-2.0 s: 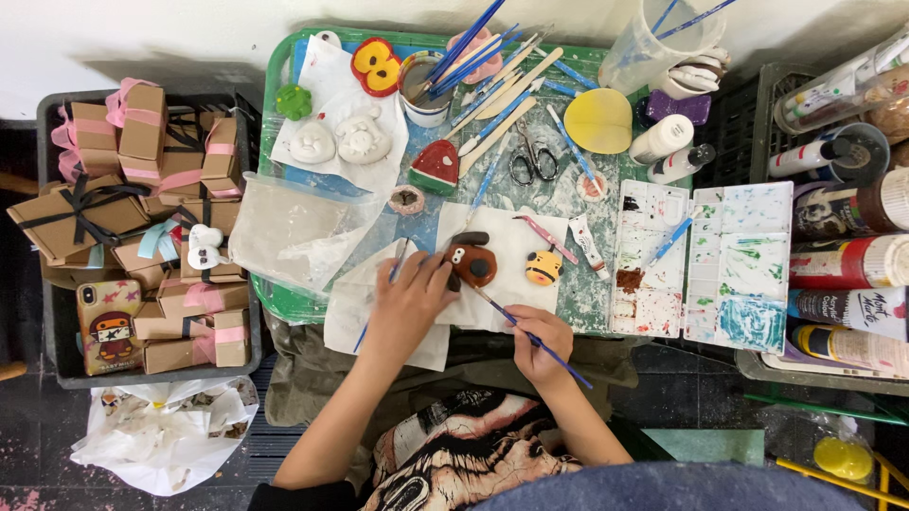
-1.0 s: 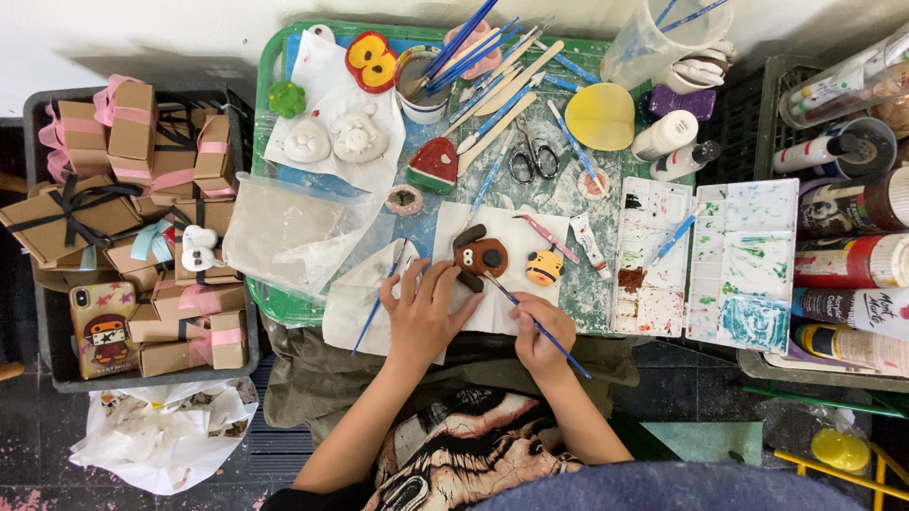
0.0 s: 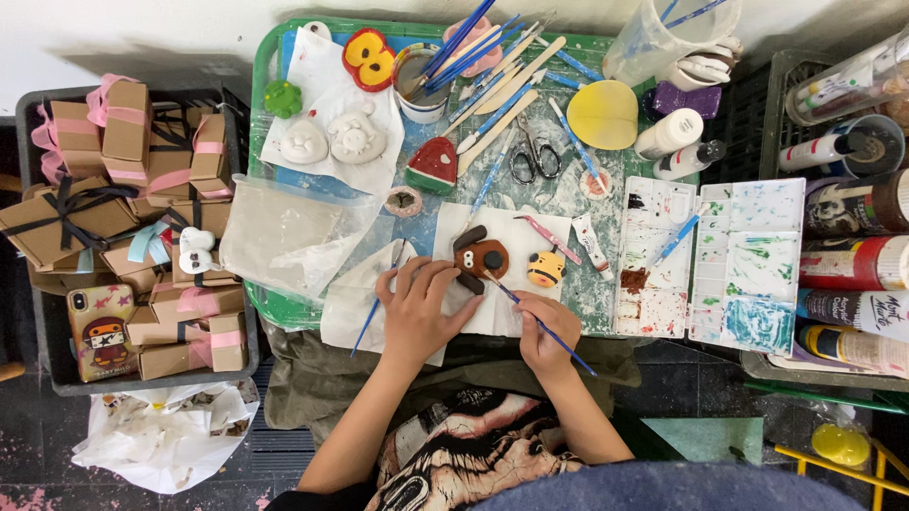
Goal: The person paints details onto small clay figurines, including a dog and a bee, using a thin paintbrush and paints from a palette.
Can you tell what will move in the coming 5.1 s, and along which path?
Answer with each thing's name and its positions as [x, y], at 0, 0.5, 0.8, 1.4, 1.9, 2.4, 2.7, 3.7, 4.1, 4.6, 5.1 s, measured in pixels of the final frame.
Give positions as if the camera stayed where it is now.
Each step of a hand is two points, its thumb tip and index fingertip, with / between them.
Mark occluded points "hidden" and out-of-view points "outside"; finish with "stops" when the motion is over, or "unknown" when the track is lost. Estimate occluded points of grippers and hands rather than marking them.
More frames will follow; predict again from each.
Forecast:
dark blue flat paintbrush: [541, 324] [556, 322] [571, 322] [551, 322] [550, 320] [554, 314] [553, 312] [548, 314] [550, 317] [553, 322] [555, 326]
right hand: [525, 306]/[524, 304] [543, 308]/[539, 300] [558, 312]/[550, 304] [535, 307]/[528, 303] [532, 305]/[528, 301] [538, 302]/[533, 296] [538, 301]/[534, 295] [528, 298]/[525, 295] [531, 303]/[530, 299] [537, 305]/[533, 304] [539, 312]/[536, 309]

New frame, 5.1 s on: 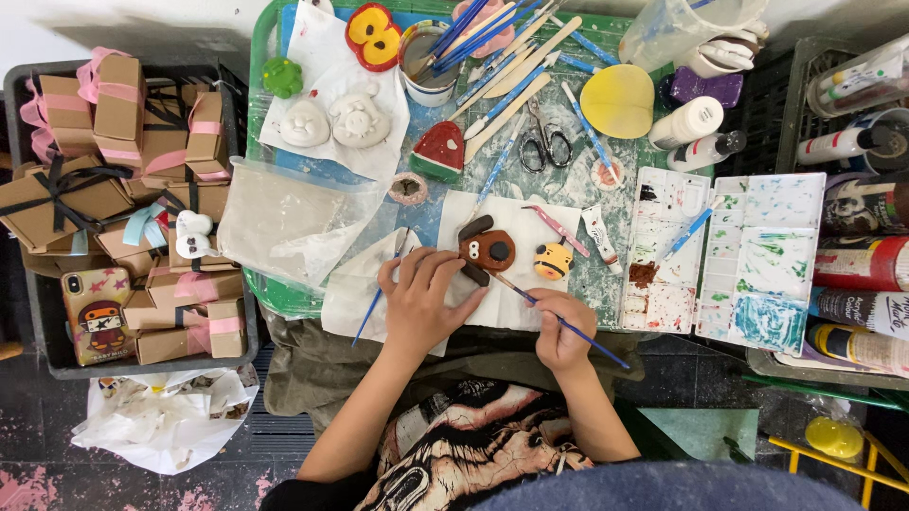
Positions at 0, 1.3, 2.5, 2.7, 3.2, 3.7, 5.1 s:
dark blue flat paintbrush: [561, 321] [562, 325] [586, 316] [591, 320] [578, 310] [570, 328] [598, 293]
left hand: [480, 285]/[458, 264] [480, 285]/[458, 263] [478, 282]/[456, 252] [475, 278]/[451, 246] [470, 275]/[449, 244] [471, 279]/[449, 245] [473, 280]/[450, 251]
right hand: [545, 306]/[542, 303] [541, 309]/[540, 306] [568, 305]/[563, 302] [578, 315]/[574, 305] [567, 305]/[562, 296] [557, 310]/[554, 305] [589, 286]/[578, 280]

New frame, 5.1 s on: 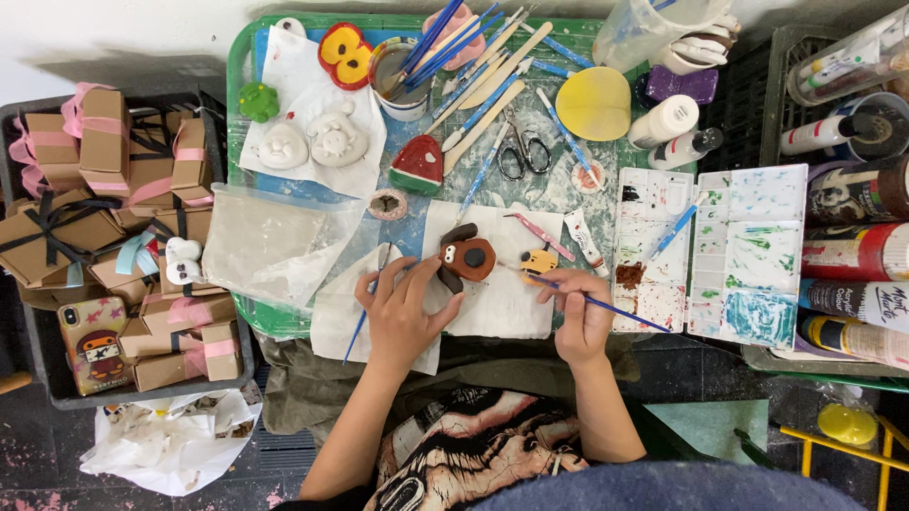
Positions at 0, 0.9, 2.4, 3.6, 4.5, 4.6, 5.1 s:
dark blue flat paintbrush: [584, 297] [585, 296] [578, 292] [472, 178] [445, 176] stops
right hand: [574, 291]/[564, 285] [571, 290]/[563, 285] [565, 286]/[555, 284] [456, 203]/[455, 211] [439, 202]/[441, 208] stops

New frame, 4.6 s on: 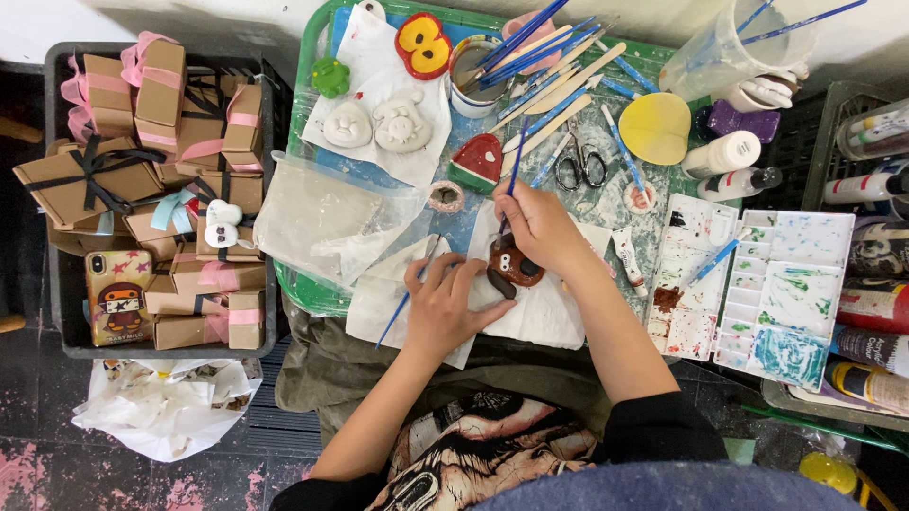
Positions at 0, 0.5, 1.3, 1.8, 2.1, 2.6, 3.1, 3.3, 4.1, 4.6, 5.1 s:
dark blue flat paintbrush: [513, 175] [514, 175] [510, 176] [476, 186] [471, 179] [499, 194] [517, 209] [525, 199] [542, 196] [565, 192] [566, 193]
right hand: [502, 198]/[500, 203] [499, 204]/[497, 205] [495, 204]/[495, 204] [471, 208]/[475, 207] [466, 205]/[469, 204] [490, 199]/[489, 201] [495, 233]/[500, 228] [501, 224]/[505, 220] [522, 210]/[521, 209] [538, 205]/[539, 209] [540, 205]/[540, 209]

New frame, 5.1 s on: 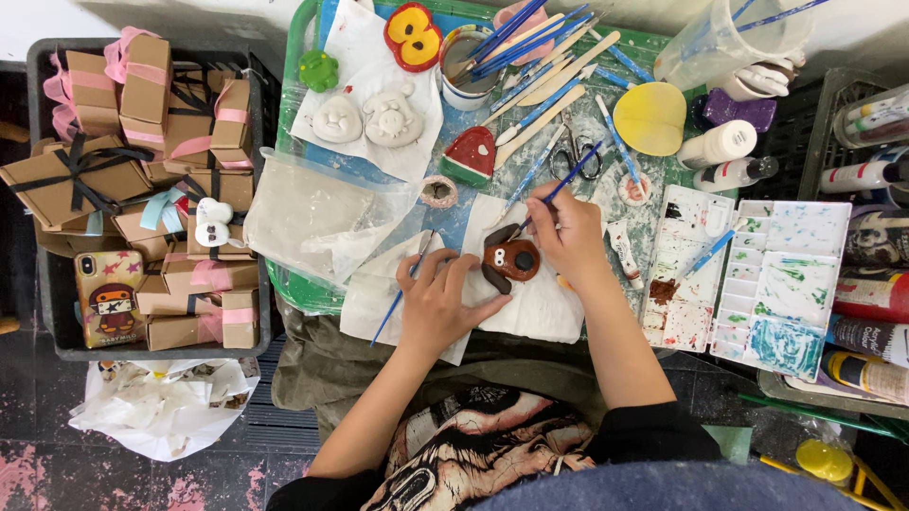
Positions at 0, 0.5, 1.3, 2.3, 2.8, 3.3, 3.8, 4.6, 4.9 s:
dark blue flat paintbrush: [560, 186] [579, 193] [578, 285] [643, 274] [625, 263] [615, 180] [520, 45] [511, 105] [511, 105]
light blue thin paintbrush: [402, 290] [402, 290] [402, 290] [402, 290] [414, 282] [409, 292] [421, 286] [480, 309] [470, 312]
left hand: [506, 292]/[471, 262] [505, 293]/[471, 264] [506, 293]/[472, 262] [472, 295]/[456, 278] [408, 292]/[402, 275] [407, 295]/[388, 273] [421, 298]/[402, 272] [474, 292]/[458, 263] [464, 298]/[449, 269]
right hand: [533, 199]/[534, 203] [557, 200]/[548, 208] [545, 276]/[542, 272] [629, 270]/[616, 268] [629, 260]/[607, 263] [586, 175]/[591, 168] [475, 58]/[486, 61] [523, 168]/[583, 126] [492, 279]/[493, 274]

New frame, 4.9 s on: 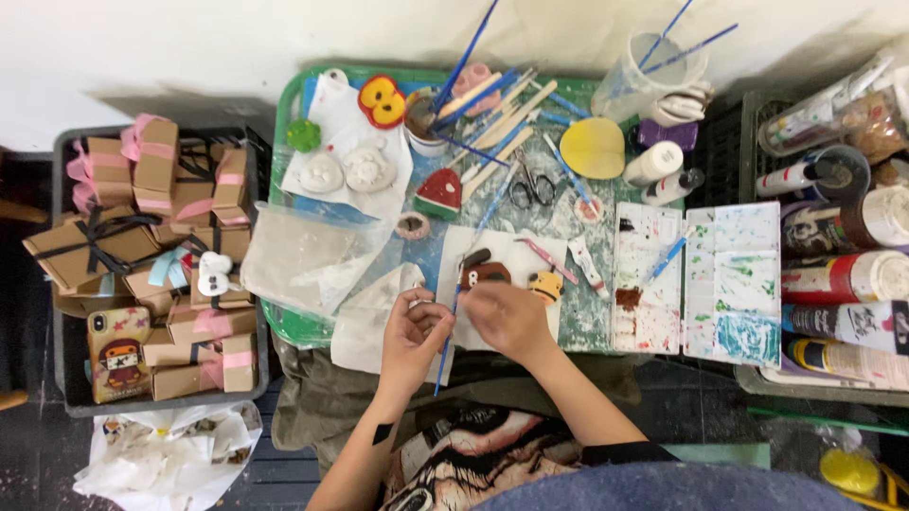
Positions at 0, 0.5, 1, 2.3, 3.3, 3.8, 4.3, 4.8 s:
light blue thin paintbrush: [449, 326] [550, 326] [537, 323] [707, 323] [706, 318] [692, 340] [537, 342] [528, 329]
left hand: [450, 322]/[433, 297] [454, 297]/[446, 287] [455, 293]/[451, 286] stops
right hand: [472, 300]/[471, 294] [525, 312]/[513, 309] [514, 311]/[502, 310] [671, 308]/[672, 311] [678, 307]/[676, 308] [657, 319]/[664, 320] [504, 320]/[517, 322] [494, 313]/[510, 313]

